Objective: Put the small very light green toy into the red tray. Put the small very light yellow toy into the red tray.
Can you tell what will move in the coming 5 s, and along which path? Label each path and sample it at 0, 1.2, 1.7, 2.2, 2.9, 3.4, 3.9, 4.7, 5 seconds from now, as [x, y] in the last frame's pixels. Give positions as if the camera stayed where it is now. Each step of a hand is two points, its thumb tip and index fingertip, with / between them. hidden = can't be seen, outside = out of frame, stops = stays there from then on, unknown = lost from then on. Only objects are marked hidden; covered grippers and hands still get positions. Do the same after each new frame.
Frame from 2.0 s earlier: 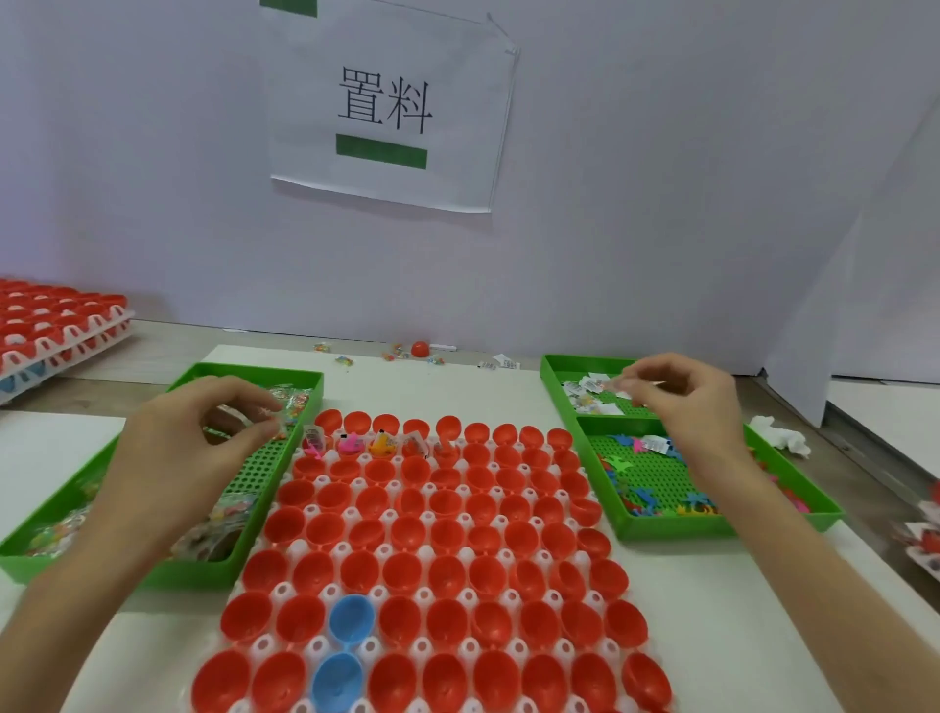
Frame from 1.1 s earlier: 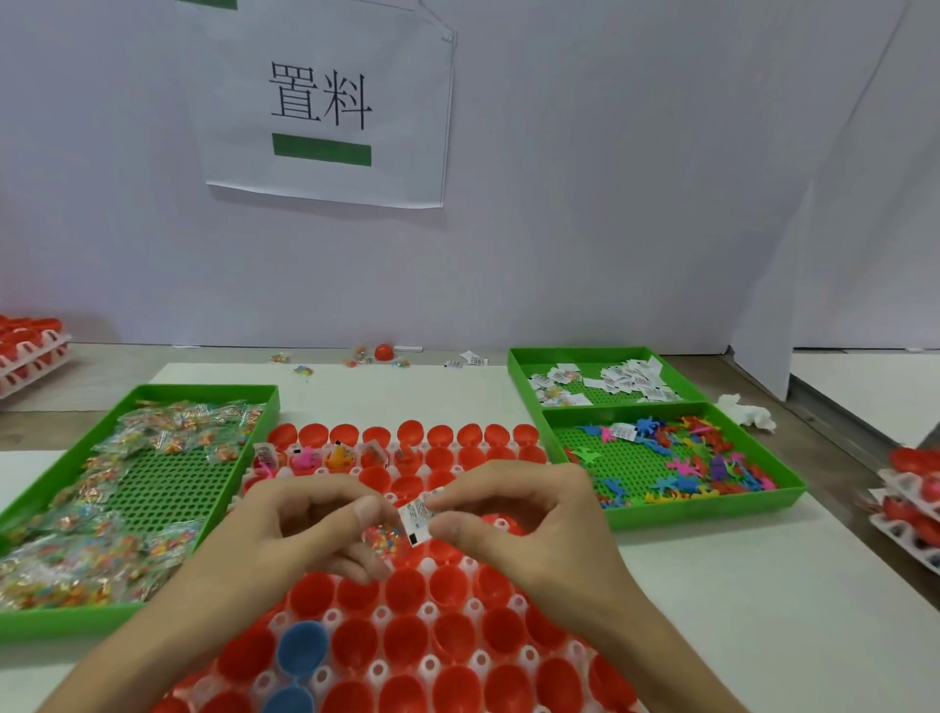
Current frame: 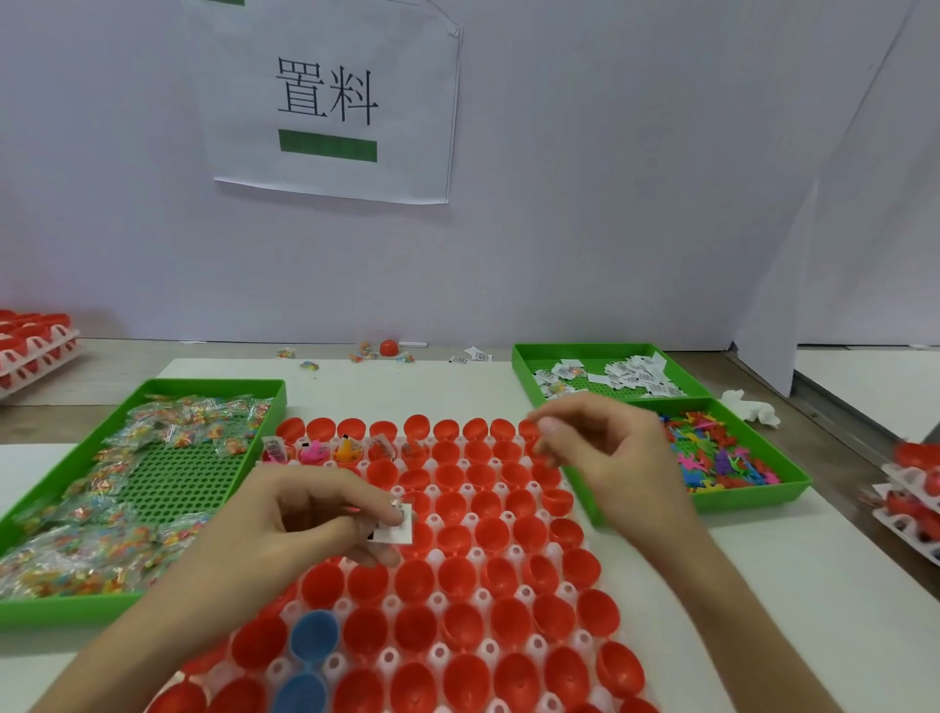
small light green toy: hidden hidden [432, 512] [403, 537] [414, 529] [420, 539] [429, 524] [446, 443] [441, 452]
white paper slip: [394, 525] [385, 509] [393, 502] [399, 524] hidden hidden hidden hidden hidden
clear candy packet: hidden hidden [372, 505] hidden hidden [417, 531] hidden hidden hidden
left hand: [366, 522]/[400, 518] [373, 518]/[392, 503] [389, 520]/[405, 487] [419, 560]/[430, 499] [407, 542]/[405, 536] [418, 553]/[398, 550] [414, 539]/[410, 529] [251, 442]/[259, 439] [235, 443]/[244, 431]
right hand: [542, 425]/[530, 420] [604, 437]/[578, 433] [442, 506]/[443, 487] [417, 534]/[425, 519] [421, 530]/[417, 518] [408, 553]/[410, 520] [435, 528]/[434, 513] [451, 435]/[443, 439] [443, 448]/[437, 455]

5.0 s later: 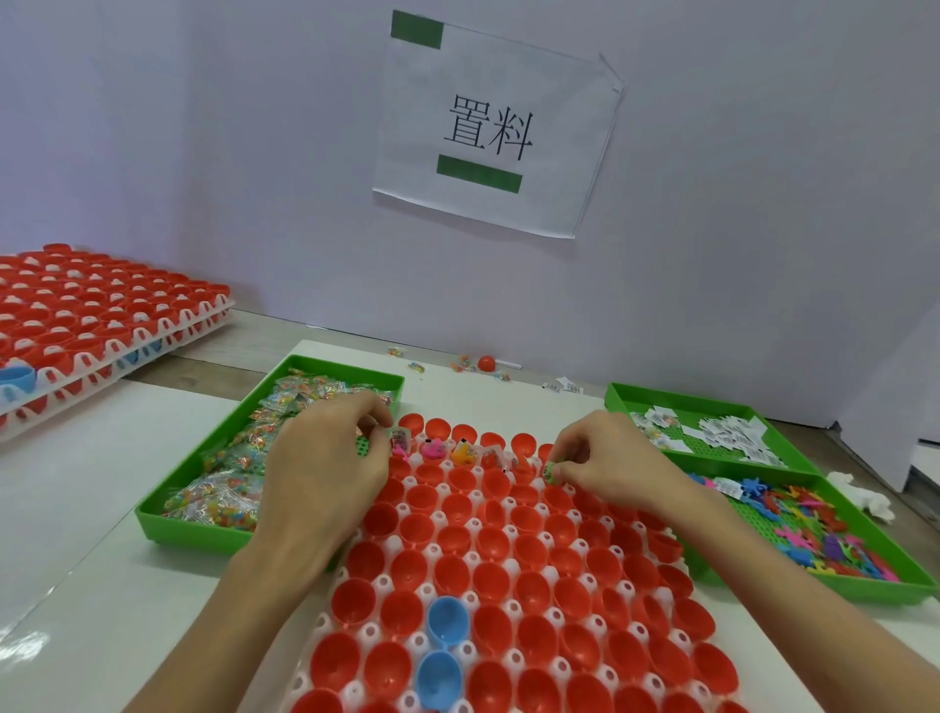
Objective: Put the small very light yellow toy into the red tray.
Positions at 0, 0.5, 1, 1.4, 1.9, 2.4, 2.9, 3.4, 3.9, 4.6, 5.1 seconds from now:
clear candy packet: hidden hidden hidden hidden hidden hidden hidden [542, 518] [555, 544] hidden hidden
white paper slip: hidden hidden hidden hidden hidden [756, 428] [655, 484] [625, 521] [580, 556] [575, 552] [565, 558]
left hand: [385, 427]/[396, 418] [386, 428]/[396, 419] [345, 447]/[355, 438] [337, 445]/[352, 447] [347, 405]/[364, 405] [337, 425]/[346, 378] [362, 432]/[402, 418] [548, 538]/[557, 502] [572, 574]/[590, 528] [572, 562]/[576, 552] [566, 572]/[566, 541]
right hand: [550, 470]/[547, 476] [548, 477]/[544, 469] [600, 417]/[592, 425] [686, 439]/[683, 435] [689, 448]/[673, 438] [722, 425]/[707, 417] [666, 480]/[645, 481] [613, 533]/[628, 489] [565, 564]/[585, 525] [563, 561]/[575, 533] [564, 562]/[574, 556]

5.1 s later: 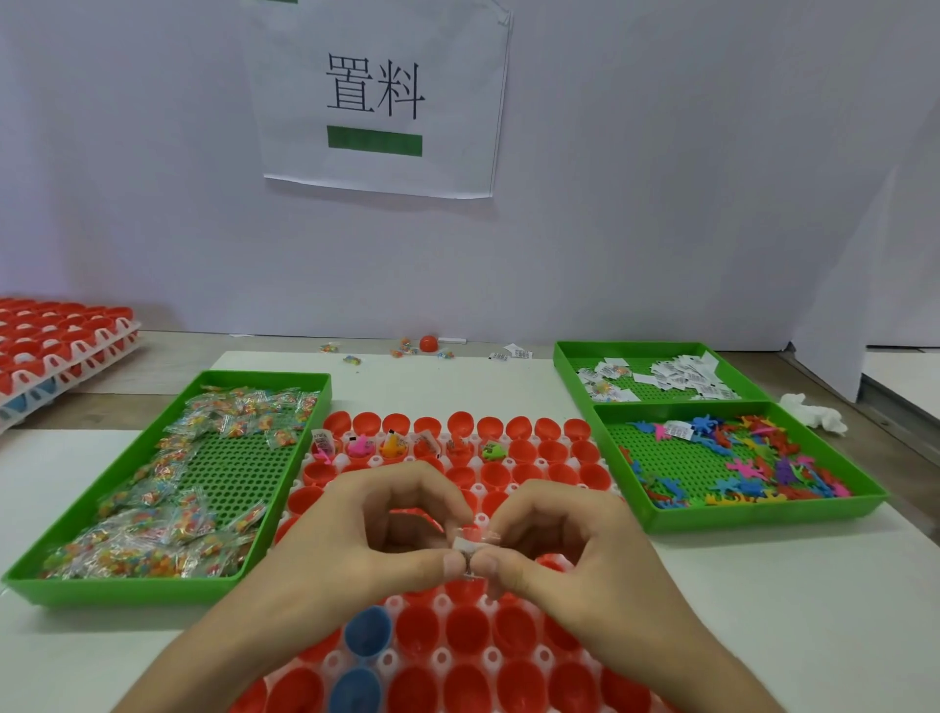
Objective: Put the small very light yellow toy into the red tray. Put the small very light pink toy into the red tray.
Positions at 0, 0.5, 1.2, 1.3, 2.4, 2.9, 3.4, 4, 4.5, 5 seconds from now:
white paper slip: [470, 548] [469, 552] [464, 548] [464, 548] [468, 535] [463, 535] [455, 528] [456, 529] [461, 535] [450, 523]
small blue toy: hidden hidden hidden hidden [532, 491] [530, 488] [676, 467] hidden hidden hidden
small red toy: hidden hidden hidden hidden hidden hidden hidden hidden [552, 449] [465, 529]
left hand: [473, 564]/[470, 529] [462, 553]/[458, 538] [457, 547]/[453, 535] [458, 548]/[454, 534] [463, 530]/[456, 523] [461, 531]/[454, 524] [450, 524]/[444, 516] [454, 524]/[447, 518] [457, 527]/[451, 523] [462, 526]/[456, 524]
right hand: [466, 554]/[482, 543] [578, 455]/[575, 457] [658, 479]/[670, 482] [671, 465]/[674, 463] [543, 526]/[524, 483] [541, 521]/[541, 492] [683, 464]/[674, 459] [637, 456]/[621, 436] [550, 465]/[547, 447] [465, 537]/[471, 529]

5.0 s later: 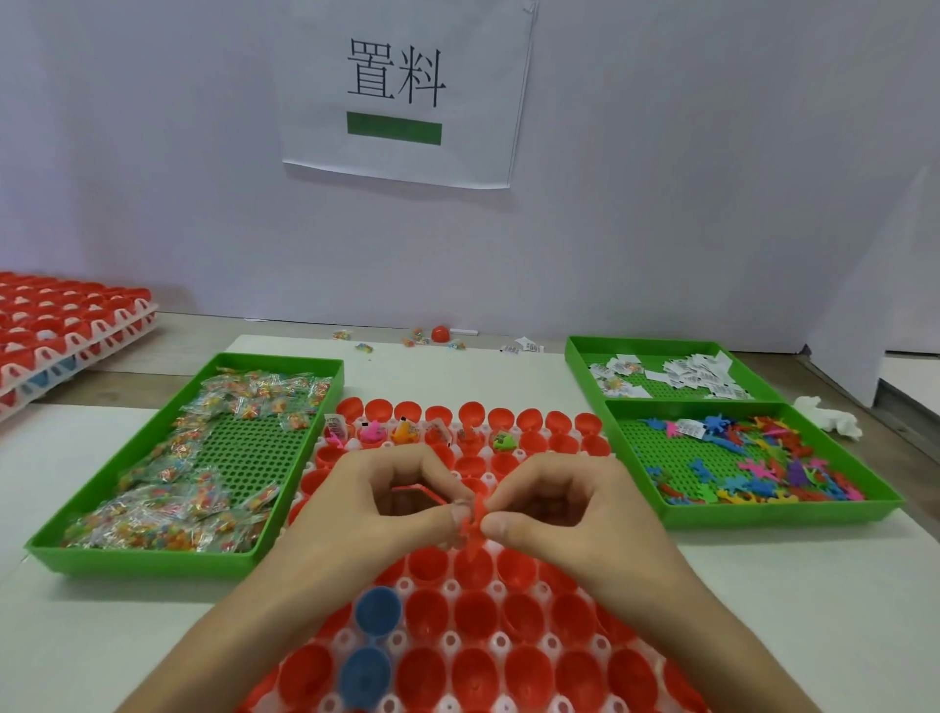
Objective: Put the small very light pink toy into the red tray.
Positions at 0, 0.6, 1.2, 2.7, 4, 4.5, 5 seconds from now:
small red toy: [477, 515] [483, 504] [489, 526] [534, 441] stops
left hand: [475, 512]/[469, 510] [485, 529]/[474, 507] [491, 541]/[495, 527] [282, 418]/[289, 420] [248, 472]/[297, 450] [227, 470]/[287, 448] [231, 466]/[279, 425]
right hand: [477, 523]/[484, 515] [480, 517]/[492, 511] [492, 533]/[495, 525] [529, 443]/[517, 437] [606, 346]/[594, 351] [638, 396]/[632, 396] [647, 392]/[635, 395]

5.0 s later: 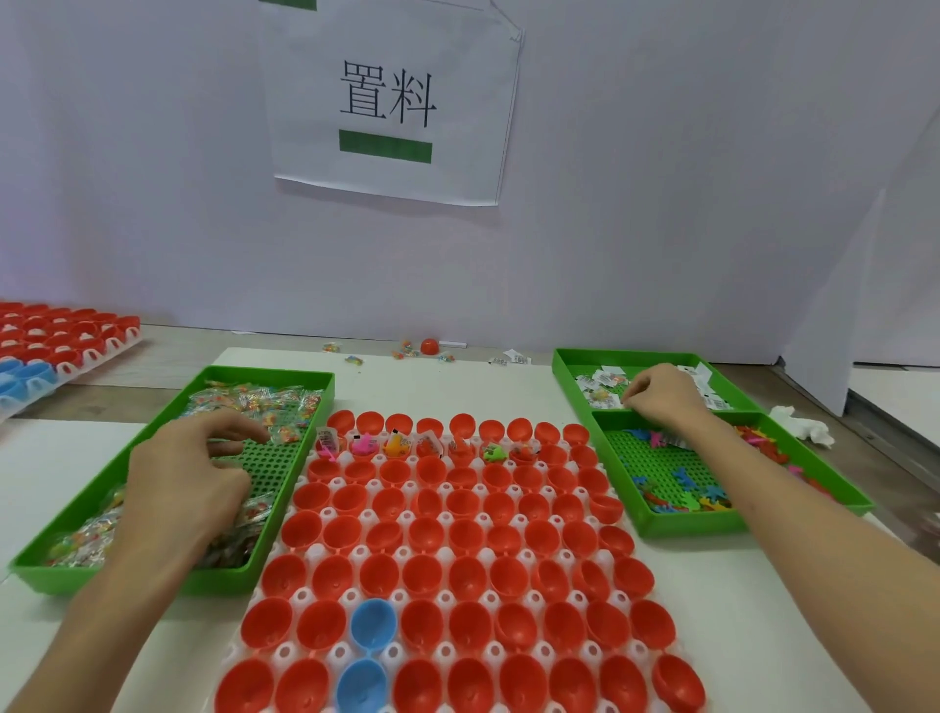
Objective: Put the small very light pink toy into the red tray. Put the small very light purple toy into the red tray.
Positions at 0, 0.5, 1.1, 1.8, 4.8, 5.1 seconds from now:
white paper slip: hidden [645, 364] [646, 454] [603, 476] hidden [379, 432]
left hand: [221, 481]/[271, 439] [247, 436]/[268, 424] [362, 410]/[380, 405] [589, 466]/[607, 438] unknown
right hand: [632, 403]/[620, 406] [654, 357]/[651, 354] [642, 462]/[657, 425] [594, 488]/[601, 457] [682, 460]/[648, 438] [686, 461]/[676, 464]

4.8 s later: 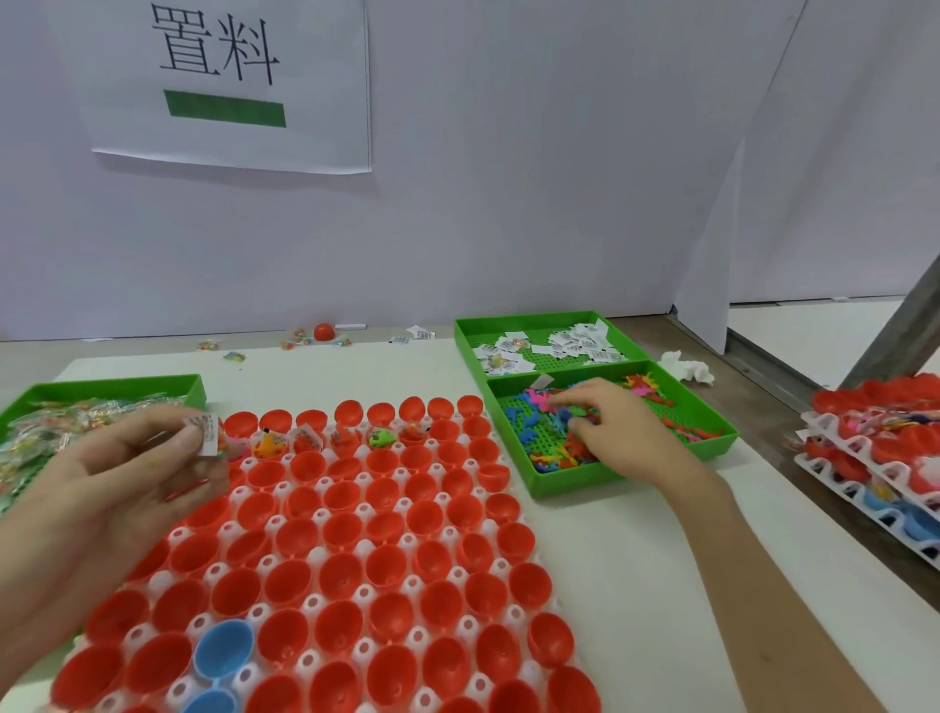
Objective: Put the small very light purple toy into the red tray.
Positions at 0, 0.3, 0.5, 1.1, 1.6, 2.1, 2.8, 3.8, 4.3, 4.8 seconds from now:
white paper slip: hidden [214, 438] [214, 436] [218, 441] [315, 505] [345, 548] [337, 499] [306, 482] [318, 511] [378, 452]
small red-orange toy: hidden [580, 446] [577, 448] [589, 389] [432, 430] [335, 506] [340, 516] [322, 482] [334, 512] [383, 456]
right hand: [572, 416]/[540, 400] [574, 417]/[563, 422] [569, 450]/[557, 439] [579, 388]/[564, 361] [432, 413]/[390, 401] [369, 480]/[304, 474] [365, 478]/[317, 471] [334, 493]/[326, 474] [334, 523]/[318, 488] [392, 452]/[392, 440]

